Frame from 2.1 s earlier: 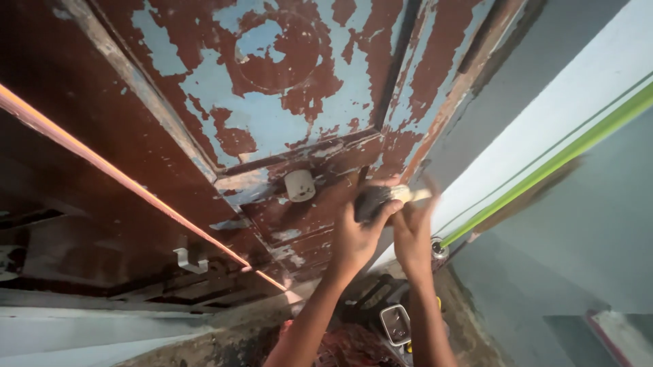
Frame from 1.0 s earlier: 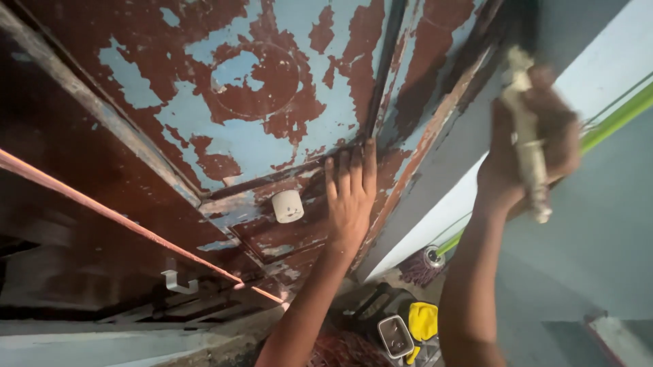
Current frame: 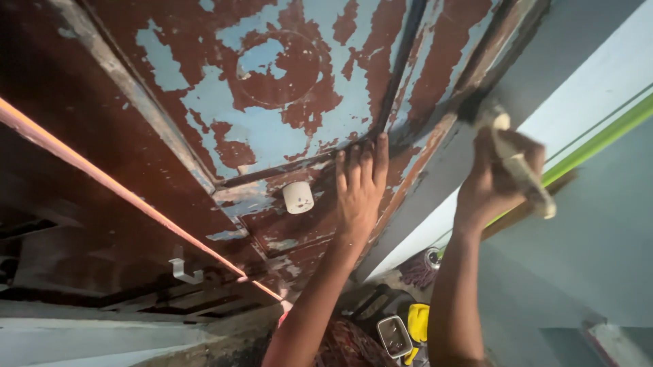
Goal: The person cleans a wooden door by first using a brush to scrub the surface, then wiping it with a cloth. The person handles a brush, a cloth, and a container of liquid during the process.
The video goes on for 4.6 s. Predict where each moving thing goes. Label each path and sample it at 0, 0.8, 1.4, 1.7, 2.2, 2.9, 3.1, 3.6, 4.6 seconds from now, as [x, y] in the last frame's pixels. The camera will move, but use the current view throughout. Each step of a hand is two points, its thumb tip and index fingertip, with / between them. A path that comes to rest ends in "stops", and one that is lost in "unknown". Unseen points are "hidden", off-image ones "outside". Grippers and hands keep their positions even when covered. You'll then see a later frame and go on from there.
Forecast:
paintbrush with cream handle: [507, 151] [435, 200] [374, 205] [292, 220] [262, 256] [404, 210] [398, 213] [277, 245] [256, 224]
left hand: [373, 165]/[378, 134] [369, 163]/[374, 134] [322, 210]/[324, 180] [254, 222]/[234, 192] [219, 240]/[213, 223] [386, 187]/[392, 157] [391, 194]/[395, 158] [267, 224]/[267, 203] [246, 220]/[228, 189]
right hand: [484, 135]/[502, 139] [425, 189]/[437, 198] [359, 192]/[371, 198] [282, 208]/[295, 200] [237, 250]/[238, 243] [393, 197]/[393, 199] [389, 200]/[386, 196] [267, 237]/[254, 237] [246, 221]/[241, 204]

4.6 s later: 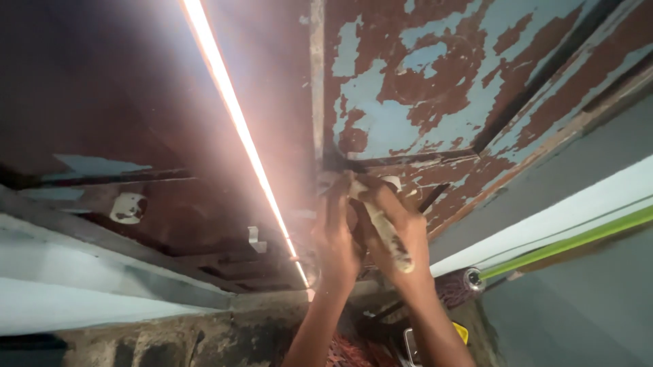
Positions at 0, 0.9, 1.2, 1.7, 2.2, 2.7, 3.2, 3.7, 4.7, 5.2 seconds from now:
paintbrush with cream handle: [373, 212] [521, 212] [501, 218] [354, 245] [462, 216] [401, 226] [507, 219] [429, 238] [451, 220] [464, 232]
left hand: [349, 206]/[345, 174] [496, 193]/[498, 164] [470, 193]/[469, 171] [344, 217]/[319, 217] [375, 198]/[355, 163] [360, 199]/[357, 162] [405, 198]/[355, 158] [405, 197]/[358, 164] [395, 197]/[354, 167] [400, 198]/[355, 167]
right hand: [363, 207]/[363, 191] [502, 195]/[508, 184] [483, 203]/[484, 194] [345, 243]/[337, 233] [438, 194]/[440, 200] [388, 214]/[395, 211] [493, 206]/[509, 214] [424, 227]/[437, 217] [442, 221]/[456, 224] [455, 228]/[471, 230]

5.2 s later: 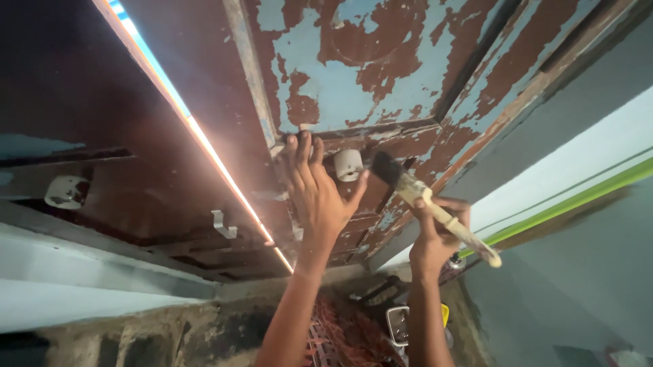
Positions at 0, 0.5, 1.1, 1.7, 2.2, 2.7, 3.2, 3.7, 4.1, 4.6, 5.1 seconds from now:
paintbrush with cream handle: [431, 206] [427, 229] [398, 226] [316, 224] [304, 224] [291, 210] [273, 219] [385, 145] [351, 110] [347, 171] [291, 237]
left hand: [364, 173]/[317, 141] [359, 195]/[336, 166] [299, 183]/[305, 141] [264, 197]/[252, 159] [260, 207]/[251, 162] [263, 216]/[251, 173] [251, 217]/[236, 177] [277, 188]/[258, 153] [284, 188]/[261, 155] [249, 210]/[259, 203] [239, 215]/[248, 184]
right hand: [422, 203]/[437, 204] [400, 224]/[406, 221] [386, 224]/[401, 220] [312, 238]/[309, 222] [308, 227]/[308, 208] [296, 219]/[278, 206] [269, 216]/[261, 215] [362, 154]/[398, 127] [326, 128]/[342, 99] [310, 178]/[315, 167] [290, 243]/[282, 240]

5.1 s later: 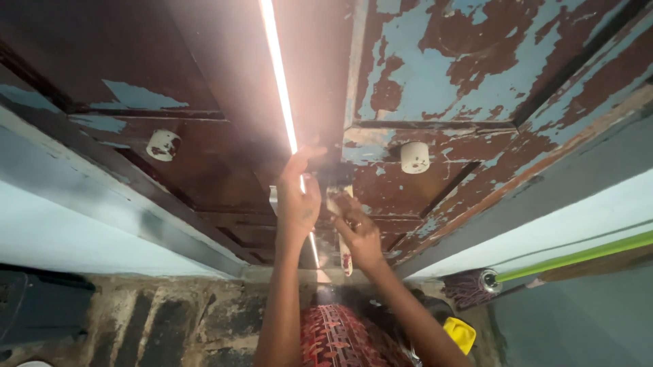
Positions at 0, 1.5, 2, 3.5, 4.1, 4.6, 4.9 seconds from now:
paintbrush with cream handle: [342, 214] [458, 211] [462, 208] outside [630, 188] [548, 222] [487, 215]
left hand: [307, 179]/[321, 151] [414, 204]/[426, 167] [433, 178]/[445, 154] [436, 169]/[443, 159] [442, 172]/[447, 163] [437, 172]/[444, 162] [436, 172]/[443, 161]
right hand: [339, 220]/[332, 215] [449, 205]/[451, 207] [465, 209]/[461, 211] outside [623, 165]/[636, 178] [541, 206]/[550, 216] [482, 209]/[499, 206]

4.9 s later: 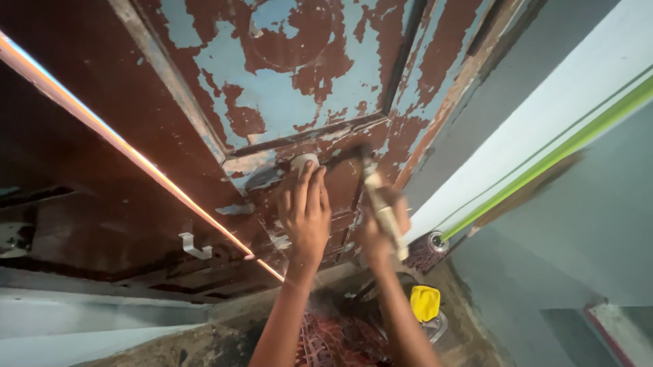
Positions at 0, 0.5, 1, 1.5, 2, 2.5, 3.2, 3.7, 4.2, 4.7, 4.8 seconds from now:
paintbrush with cream handle: [381, 204] [458, 177] [379, 201] [515, 112] [337, 166] [313, 159] [223, 238] [336, 280] [418, 315] [425, 328] [420, 335]
left hand: [320, 181]/[321, 169] [321, 179]/[321, 168] [319, 182]/[321, 170] [315, 182]/[316, 170] [287, 189]/[275, 166] [223, 200]/[215, 177] [139, 217]/[170, 181] [319, 252]/[326, 245] [407, 301]/[406, 290] [375, 316]/[374, 316] [371, 316]/[369, 316]
right hand: [375, 199]/[387, 193] [439, 167]/[454, 171] [371, 197]/[386, 193] [500, 94]/[537, 99] [332, 157]/[340, 147] [299, 159]/[310, 155] [217, 237]/[215, 223] [326, 285]/[331, 260] [439, 336]/[435, 333] [424, 346]/[423, 347] [412, 347]/[413, 350]

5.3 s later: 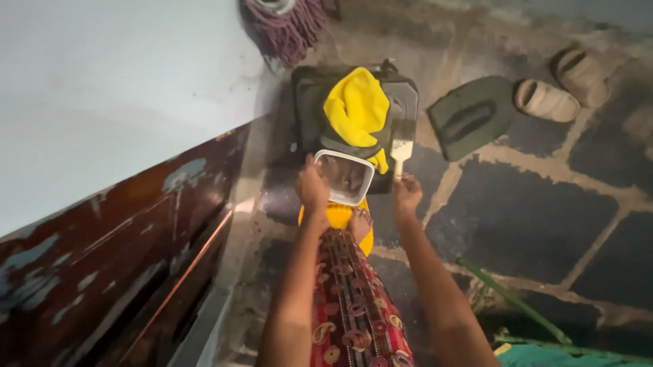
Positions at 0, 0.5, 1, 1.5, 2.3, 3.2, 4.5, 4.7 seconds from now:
white-rimmed plastic container: [343, 177] [328, 182] [339, 144] [358, 140] stops
yellow cloth: [356, 106] [357, 104] [408, 155] [417, 156] stops
left hand: [320, 171]/[312, 157] [306, 188]/[296, 171] [316, 151]/[306, 139] [373, 150]/[353, 125] [358, 144]/[358, 133] [357, 133]/[362, 138] unknown
right hand: [395, 179]/[401, 177] [357, 139]/[357, 110] [393, 177]/[407, 158] [417, 200]/[443, 188] [375, 132]/[369, 128] [373, 140]/[368, 136] unknown

